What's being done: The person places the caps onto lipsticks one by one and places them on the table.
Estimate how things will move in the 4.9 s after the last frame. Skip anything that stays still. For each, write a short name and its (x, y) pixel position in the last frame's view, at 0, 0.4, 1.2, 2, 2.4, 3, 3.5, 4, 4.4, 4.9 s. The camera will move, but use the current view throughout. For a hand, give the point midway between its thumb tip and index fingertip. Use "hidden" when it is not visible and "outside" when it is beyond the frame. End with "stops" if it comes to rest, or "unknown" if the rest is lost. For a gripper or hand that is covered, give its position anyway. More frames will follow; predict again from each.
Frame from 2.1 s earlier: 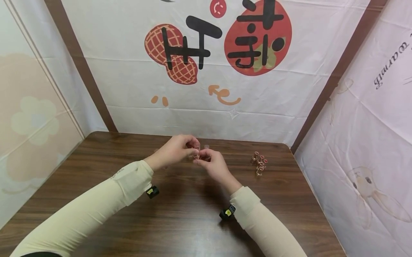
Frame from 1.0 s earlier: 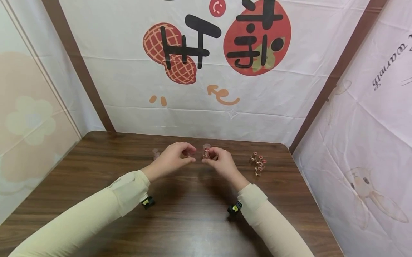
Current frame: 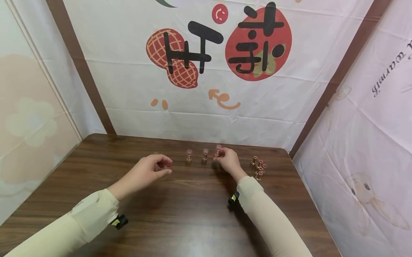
clear lipstick cap: hidden hidden hidden hidden (153, 154) (153, 154) (154, 154) (150, 155) (144, 150) (154, 152)
left hand: (164, 167) (158, 169) (147, 163) (145, 159) (143, 155) (149, 155) (149, 156) (143, 157) (138, 152) (147, 155)
right hand: (207, 157) (209, 160) (209, 161) (218, 158) (221, 167) (233, 173) (241, 173) (251, 173) (254, 173) (250, 178)

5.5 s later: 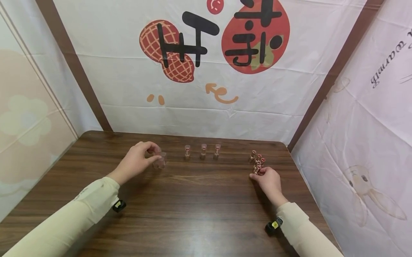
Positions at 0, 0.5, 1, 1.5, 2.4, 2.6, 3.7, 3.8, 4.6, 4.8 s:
rose-gold lipstick: (256, 170) (255, 170) (255, 167) (236, 165) (202, 159) (197, 158) (194, 158) (194, 158) (192, 158) (191, 160)
clear lipstick cap: (158, 151) (166, 153) (167, 153) (171, 152) (185, 144) (188, 144) (193, 149) (194, 149) (191, 150) (189, 152)
left hand: (152, 155) (160, 156) (161, 157) (165, 155) (179, 148) (182, 148) (186, 154) (186, 154) (183, 156) (182, 158)
right hand: (247, 173) (248, 174) (247, 172) (225, 171) (192, 166) (188, 165) (183, 162) (182, 162) (180, 162) (178, 164)

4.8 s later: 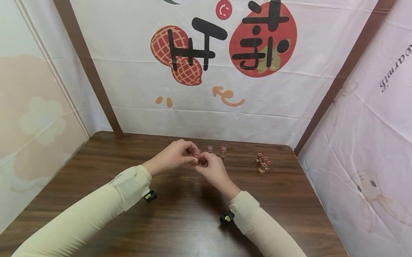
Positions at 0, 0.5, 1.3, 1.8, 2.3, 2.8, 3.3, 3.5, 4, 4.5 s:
left hand: (189, 158) (180, 157) (166, 158) (158, 156) (154, 157) (154, 158) (155, 159) (156, 159) (157, 162) (152, 162)
right hand: (186, 165) (183, 164) (182, 167) (182, 170) (186, 169) (197, 169) (210, 170) (217, 170) (227, 169) (235, 167)

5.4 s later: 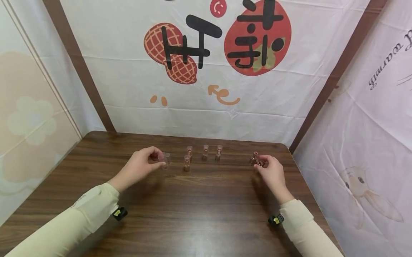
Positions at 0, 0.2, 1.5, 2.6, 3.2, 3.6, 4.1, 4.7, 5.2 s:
rose-gold lipstick: (259, 164) (259, 164) (257, 172) (230, 166) (207, 167) (197, 167) (196, 166) (195, 162) (198, 159)
clear lipstick cap: (162, 157) (164, 159) (167, 164) (177, 157) (186, 151) (193, 150) (194, 153) (193, 154) (196, 152)
left hand: (156, 161) (158, 162) (161, 168) (171, 161) (180, 155) (187, 154) (188, 157) (186, 158) (190, 158)
right hand: (248, 161) (249, 162) (245, 177) (218, 172) (196, 174) (187, 175) (184, 171) (183, 165) (184, 165)

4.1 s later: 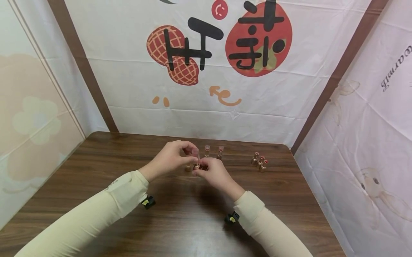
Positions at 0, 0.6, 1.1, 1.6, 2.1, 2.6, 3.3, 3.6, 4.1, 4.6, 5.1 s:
rose-gold lipstick: (197, 166) (196, 162) (199, 159) (198, 156) (205, 160) stops
clear lipstick cap: (196, 153) (194, 154) (198, 152) (201, 149) (206, 155) stops
left hand: (189, 157) (187, 158) (191, 158) (185, 158) (167, 158) (159, 159) (160, 160) (160, 160) (155, 160) stops
right hand: (185, 171) (184, 165) (185, 165) (187, 162) (194, 165) (196, 166) (196, 168) (196, 168) (206, 166) (212, 167) (218, 164)

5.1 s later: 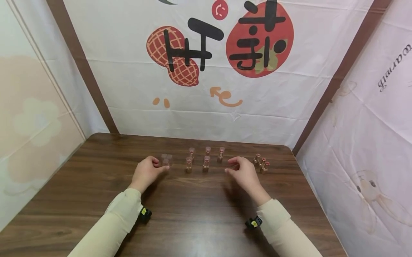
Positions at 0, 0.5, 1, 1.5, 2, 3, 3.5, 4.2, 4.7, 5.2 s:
rose-gold lipstick: (266, 166) (266, 166) (266, 165) (266, 164) (267, 166) (270, 165) (265, 158) (235, 160) (215, 165) (206, 167)
clear lipstick cap: (165, 164) (165, 163) (163, 166) (164, 169) (170, 174) (175, 176) (176, 170) (186, 157) (197, 152) (203, 154)
left hand: (155, 164) (159, 164) (155, 166) (159, 171) (164, 176) (169, 177) (170, 172) (181, 160) (193, 155) (198, 156)
right hand: (218, 166) (225, 163) (239, 160) (257, 159) (256, 166) (258, 168) (253, 160) (223, 164) (204, 171) (197, 173)

